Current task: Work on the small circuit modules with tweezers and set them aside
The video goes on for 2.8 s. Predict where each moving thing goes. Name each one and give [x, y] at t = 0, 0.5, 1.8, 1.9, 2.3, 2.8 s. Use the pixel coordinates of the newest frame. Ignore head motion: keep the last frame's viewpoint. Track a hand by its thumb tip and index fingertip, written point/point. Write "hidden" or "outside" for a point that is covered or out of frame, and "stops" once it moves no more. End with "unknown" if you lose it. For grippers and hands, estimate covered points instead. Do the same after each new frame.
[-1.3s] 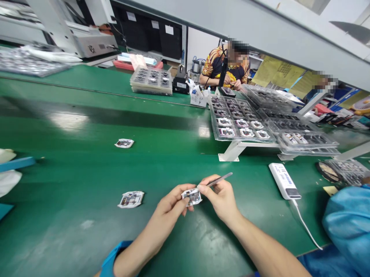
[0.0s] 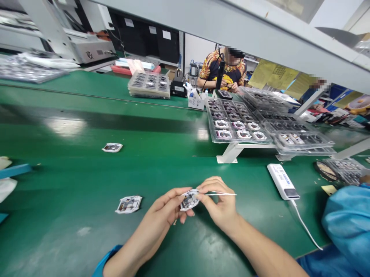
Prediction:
metal tweezers: [217, 194] [219, 186] [214, 193] [217, 199] [217, 201] [213, 192]
white circuit module: [190, 200] [187, 201] [183, 207] stops
left hand: [189, 193]/[194, 192] [184, 191]/[192, 194] [188, 192]/[189, 201] [188, 192]/[189, 200] [189, 195]/[188, 203] [191, 194]/[189, 203]
right hand: [198, 193]/[199, 194] [200, 188]/[202, 188] [194, 199]/[196, 199] [194, 203]/[196, 203] [193, 203]/[194, 206] [193, 199]/[197, 197]

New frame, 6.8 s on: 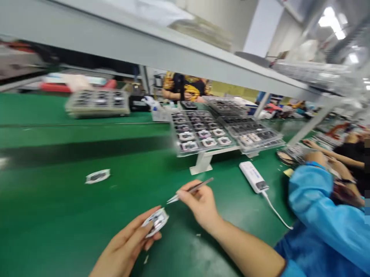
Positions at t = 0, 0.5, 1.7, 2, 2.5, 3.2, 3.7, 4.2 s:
metal tweezers: [192, 189] [182, 203] [178, 220] [179, 213] [178, 210] [180, 211] stops
white circuit module: [156, 222] [160, 225] [159, 236] [160, 234] [160, 233] [162, 233] [161, 231] [160, 229]
left hand: [153, 221]/[159, 214] [151, 228]/[159, 216] [150, 224]/[160, 228] [148, 223]/[160, 226] [151, 224]/[160, 225] [151, 223]/[160, 225] [152, 226]/[162, 221] [150, 226]/[159, 220]
right hand: [176, 194]/[180, 193] [163, 214]/[166, 211] [154, 232]/[153, 234] [157, 226]/[160, 224] [156, 225]/[161, 221] [158, 225]/[161, 223] [159, 221]/[160, 221] [160, 221]/[162, 220]

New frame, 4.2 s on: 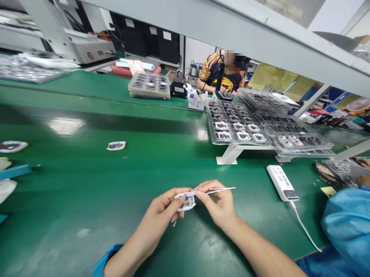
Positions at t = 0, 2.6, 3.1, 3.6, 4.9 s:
metal tweezers: [216, 191] hidden [223, 170] [222, 171] [215, 188]
white circuit module: [185, 201] [143, 140] stops
clear plastic tray of modules: [236, 122] [245, 126] hidden hidden [161, 219]
white circuit module: hidden [194, 168] [194, 168] [194, 168] [187, 204]
left hand: [189, 195]/[193, 193] [224, 131]/[225, 137] unknown

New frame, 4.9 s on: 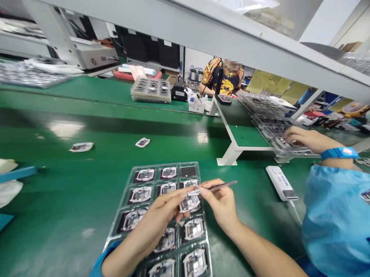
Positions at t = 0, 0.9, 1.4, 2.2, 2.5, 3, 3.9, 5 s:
metal tweezers: [216, 187] [217, 203] [215, 194] [213, 196] [215, 191] [215, 195] [224, 177] [217, 186]
white circuit module: [189, 202] [185, 207] [187, 207] [186, 205] [187, 202] [186, 203] [187, 171] [187, 171]
white circuit module: [190, 184] [190, 184] [190, 184] [190, 184] [190, 184] [190, 184] [190, 184] [192, 201]
left hand: [189, 193]/[198, 190] [190, 195]/[194, 198] [191, 197]/[195, 199] [192, 196]/[194, 199] [193, 197]/[195, 196] [190, 195]/[194, 194] [188, 173]/[188, 170] [193, 197]/[199, 190]
right hand: [201, 190]/[203, 189] [196, 204]/[196, 206] [197, 198]/[198, 198] [195, 199]/[196, 200] [199, 194]/[200, 194] [197, 198]/[197, 197] [211, 177]/[211, 176] [202, 189]/[205, 188]

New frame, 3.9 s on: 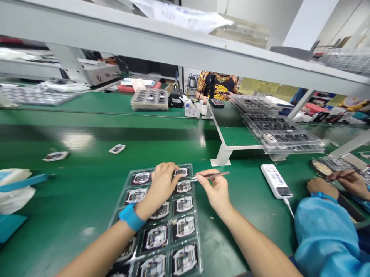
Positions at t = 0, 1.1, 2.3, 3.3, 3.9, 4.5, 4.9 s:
metal tweezers: [211, 176] [203, 184] [202, 190] [202, 187] [200, 190] [205, 181] [207, 181]
white circuit module: [184, 186] [181, 200] [178, 202] [179, 200] [177, 199] [178, 186] [183, 187]
left hand: [181, 174]/[181, 172] [181, 195]/[189, 189] [180, 193]/[185, 195] [179, 194]/[185, 193] [180, 192]/[184, 192] [182, 189]/[180, 182] [180, 190]/[183, 187]
right hand: [198, 176]/[200, 176] [189, 187]/[192, 187] [186, 193]/[187, 194] [186, 192]/[187, 192] [185, 193]/[185, 193] [192, 183]/[193, 182] [193, 183]/[194, 182]

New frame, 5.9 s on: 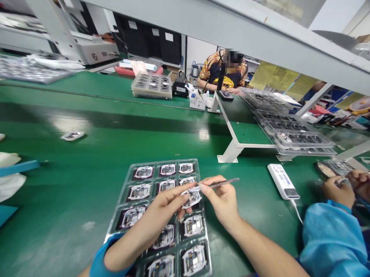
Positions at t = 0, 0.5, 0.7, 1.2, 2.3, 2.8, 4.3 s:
metal tweezers: [218, 184] [220, 197] [218, 200] [217, 189] [215, 191] [217, 189] [222, 180]
white circuit module: [191, 197] [186, 200] [186, 202] [187, 201] [186, 198] [186, 199] [191, 203]
left hand: [192, 193]/[198, 186] [192, 188]/[194, 191] [193, 190]/[193, 194] [193, 190]/[194, 194] [189, 189]/[191, 191] [192, 192]/[192, 191] [188, 228]/[186, 226]
right hand: [202, 186]/[204, 185] [197, 198]/[199, 199] [197, 200]/[197, 202] [199, 193]/[200, 192] [197, 193]/[197, 194] [198, 192]/[199, 194] [206, 181]/[208, 178]

